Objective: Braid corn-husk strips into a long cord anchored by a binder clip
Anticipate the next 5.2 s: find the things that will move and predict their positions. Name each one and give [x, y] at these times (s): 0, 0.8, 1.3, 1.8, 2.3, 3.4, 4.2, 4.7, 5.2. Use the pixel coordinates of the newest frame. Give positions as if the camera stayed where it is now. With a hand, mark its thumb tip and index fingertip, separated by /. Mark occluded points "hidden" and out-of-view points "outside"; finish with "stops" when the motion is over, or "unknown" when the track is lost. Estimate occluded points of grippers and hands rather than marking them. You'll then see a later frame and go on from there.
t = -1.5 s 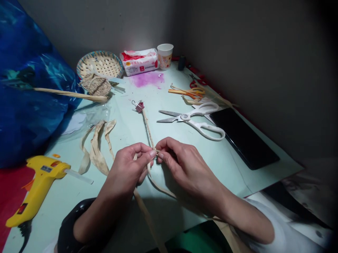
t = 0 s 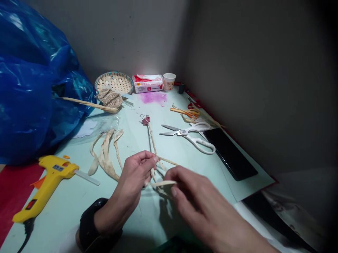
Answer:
right hand: [174, 185]/[172, 192] [170, 162]/[180, 178] [167, 164]/[174, 176] [169, 164]/[177, 176] [170, 164]/[176, 163] [163, 167]/[158, 164] [159, 181]/[152, 166] [158, 163]/[157, 161] [157, 156]/[155, 160]

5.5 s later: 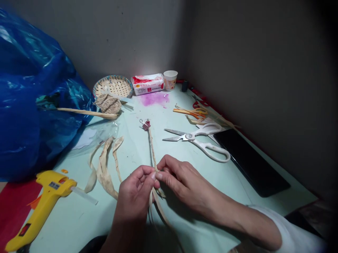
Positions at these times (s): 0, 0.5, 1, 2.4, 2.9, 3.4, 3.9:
braided corn-husk cord: [154, 158] [156, 160] [156, 163] [158, 164] [160, 165] [162, 163] [163, 164]
left hand: [161, 170]/[158, 176] [163, 174]/[162, 175] [159, 178]/[159, 179] [159, 200]/[164, 197] [159, 181]/[161, 185] [171, 175]/[168, 174] [172, 170]/[166, 171]
right hand: [159, 173]/[160, 179] [162, 171]/[164, 179] [161, 174]/[161, 181] [160, 175]/[163, 178] [162, 175]/[169, 176] [164, 171]/[168, 177] [170, 172]/[169, 178]

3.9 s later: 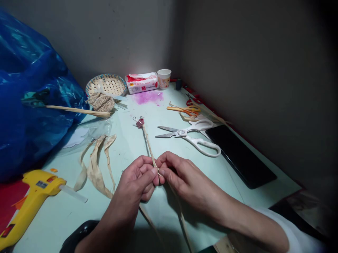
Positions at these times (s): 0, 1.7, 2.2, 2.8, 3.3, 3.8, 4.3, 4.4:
long corn-husk strip: [205, 115] [197, 121] [208, 105] [226, 181] [190, 198] [181, 196] stops
right hand: [161, 166]/[159, 172] [195, 112]/[196, 114] [189, 92]/[189, 98] [171, 133]/[178, 143] [162, 171]/[161, 177] [163, 167]/[163, 170] [164, 168]/[163, 173] [164, 171]/[163, 174]

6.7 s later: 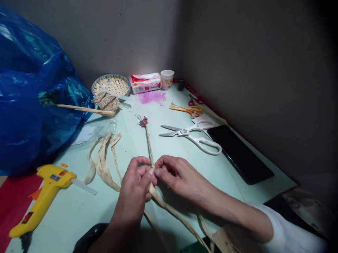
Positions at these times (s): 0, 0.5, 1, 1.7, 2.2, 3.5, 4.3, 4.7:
braided corn-husk cord: [152, 160] [153, 163] [152, 169] [158, 166] [160, 165] [158, 165] [155, 169] [152, 171]
left hand: [156, 165]/[151, 163] [154, 169]/[155, 171] [155, 183]/[155, 196] [145, 179]/[149, 175] [166, 171]/[162, 171] [165, 170]/[164, 176] [159, 175]/[156, 176] [152, 181]/[155, 185]
right hand: [157, 170]/[155, 175] [157, 171]/[158, 181] [157, 174]/[156, 180] [164, 172]/[165, 175] [165, 171]/[163, 179] [168, 194]/[160, 185] [162, 177]/[164, 194] [157, 177]/[150, 187]

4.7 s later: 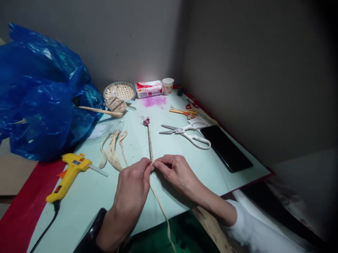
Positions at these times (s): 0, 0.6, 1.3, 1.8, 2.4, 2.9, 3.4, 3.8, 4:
braided corn-husk cord: [152, 158] [151, 163] [155, 161] [158, 158] [158, 157] [159, 157] [159, 158] [158, 160] [158, 162]
left hand: [152, 165]/[154, 169] [152, 171]/[152, 185] [146, 168]/[148, 167] [163, 166]/[162, 167] [163, 160]/[162, 168] [164, 160]/[159, 172] [162, 160]/[158, 173] [165, 165]/[161, 173] [163, 165]/[161, 170]
right hand: [156, 161]/[150, 170] [156, 164]/[155, 176] [159, 163]/[159, 173] [162, 162]/[162, 172] [164, 161]/[166, 171] [176, 167]/[171, 171] [168, 176]/[161, 179] [168, 191]/[161, 184] [179, 173]/[172, 171]

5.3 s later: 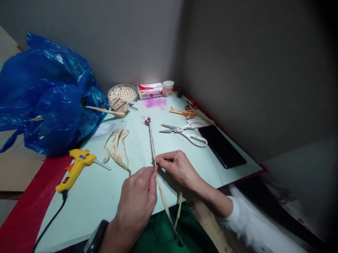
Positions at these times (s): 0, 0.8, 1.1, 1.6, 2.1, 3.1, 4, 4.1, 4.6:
left hand: [155, 171]/[158, 178] [164, 158]/[162, 162] [160, 158]/[160, 166] [160, 160]/[157, 172] unknown
right hand: [158, 160]/[157, 172] [158, 160]/[158, 170] [160, 161]/[161, 171] [164, 160]/[163, 170] [174, 169]/[168, 173] [160, 168]/[159, 162] [157, 162]/[156, 165] [157, 160]/[155, 164] [157, 162]/[158, 167]

